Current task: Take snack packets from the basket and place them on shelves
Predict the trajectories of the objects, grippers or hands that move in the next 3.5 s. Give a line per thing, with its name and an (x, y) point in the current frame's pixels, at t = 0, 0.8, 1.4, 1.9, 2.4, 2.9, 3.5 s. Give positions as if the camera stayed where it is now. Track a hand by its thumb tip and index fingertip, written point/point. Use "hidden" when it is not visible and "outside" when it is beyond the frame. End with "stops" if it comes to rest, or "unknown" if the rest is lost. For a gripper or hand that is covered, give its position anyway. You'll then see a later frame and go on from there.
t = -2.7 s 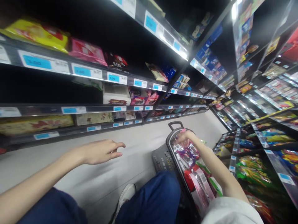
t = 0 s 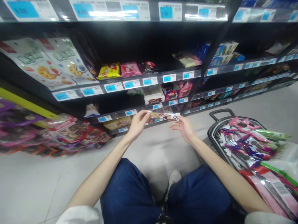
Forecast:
left hand: (151, 113)/(151, 115) (151, 113)/(151, 115) (151, 113)/(152, 115) (156, 118)/(154, 113) (152, 122)/(157, 115) (153, 121)/(155, 113) (150, 113)/(153, 112)
right hand: (177, 116)/(172, 118) (177, 116)/(173, 118) (178, 114)/(176, 120) (174, 119)/(174, 113) (176, 122)/(173, 124) (176, 123)/(173, 122) (176, 118)/(176, 113)

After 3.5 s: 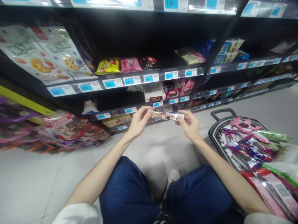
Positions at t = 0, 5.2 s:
white and brown snack bar: (165, 116) (237, 126)
left hand: (151, 111)/(154, 110) (232, 117)/(227, 117)
right hand: (178, 117)/(178, 112) (162, 163)/(163, 162)

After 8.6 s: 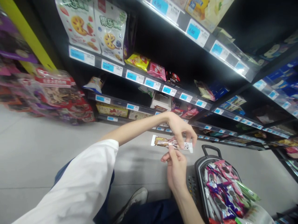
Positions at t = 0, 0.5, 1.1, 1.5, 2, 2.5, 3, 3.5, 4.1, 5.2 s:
white and brown snack bar: (171, 144) (171, 143) (175, 142) (173, 135) (183, 131) (183, 134) (184, 135) (186, 136) (194, 133) (199, 127)
left hand: (179, 150)/(191, 149) (181, 150)/(193, 149) (176, 146)/(197, 146) (170, 135)/(177, 132) (176, 130)/(189, 124) (181, 128)/(187, 126) (190, 124)/(190, 122) (178, 131)/(175, 125) (200, 135)/(199, 129) (198, 132)/(194, 121)
right hand: (170, 145)/(166, 155) (170, 144)/(167, 155) (169, 145)/(169, 147) (167, 144)/(169, 141) (183, 143)/(186, 140) (181, 143)/(183, 144) (184, 143)/(177, 146) (206, 143)/(194, 144) (200, 143)/(202, 141) (207, 145)/(202, 146)

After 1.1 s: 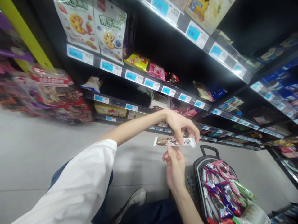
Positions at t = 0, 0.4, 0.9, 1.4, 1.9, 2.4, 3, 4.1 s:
white and brown snack bar: (174, 142) (173, 136) (183, 132) (183, 134) (183, 135) (186, 137) (193, 134) (199, 128)
left hand: (176, 146)/(196, 146) (170, 135)/(177, 132) (176, 130)/(188, 125) (180, 129)/(187, 126) (190, 124)/(189, 122) (178, 131)/(175, 125) (199, 135)/(198, 129) (198, 132)/(193, 122)
right hand: (168, 145)/(169, 147) (167, 144)/(169, 141) (182, 143)/(185, 141) (180, 143)/(182, 144) (183, 143)/(176, 146) (205, 143)/(193, 144) (200, 143)/(201, 141) (206, 146)/(201, 146)

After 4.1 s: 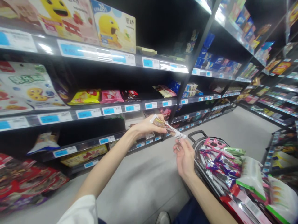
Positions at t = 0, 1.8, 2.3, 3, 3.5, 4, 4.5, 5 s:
white and brown snack bar: (168, 128) (134, 118) (136, 119) (138, 120) (138, 121) hidden hidden hidden
left hand: (168, 133)/(161, 125) (129, 118)/(130, 115) (124, 113)/(123, 108) (131, 119)/(135, 118) (135, 118)/(133, 122) (132, 118)/(133, 117) (133, 117)/(131, 117) (132, 118)/(131, 118)
right hand: (181, 139)/(179, 140) (157, 152)/(160, 157) (158, 153)/(160, 158) (157, 155)/(159, 160) (157, 156)/(159, 162) stops

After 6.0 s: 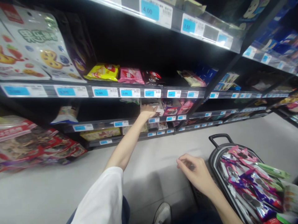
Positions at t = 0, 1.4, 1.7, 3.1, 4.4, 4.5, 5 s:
right hand: (178, 160)/(178, 167) (168, 168)/(168, 167) (160, 191)/(163, 180) (162, 213)/(166, 194) (159, 207)/(165, 200) (160, 207)/(166, 201) (171, 188)/(173, 178)

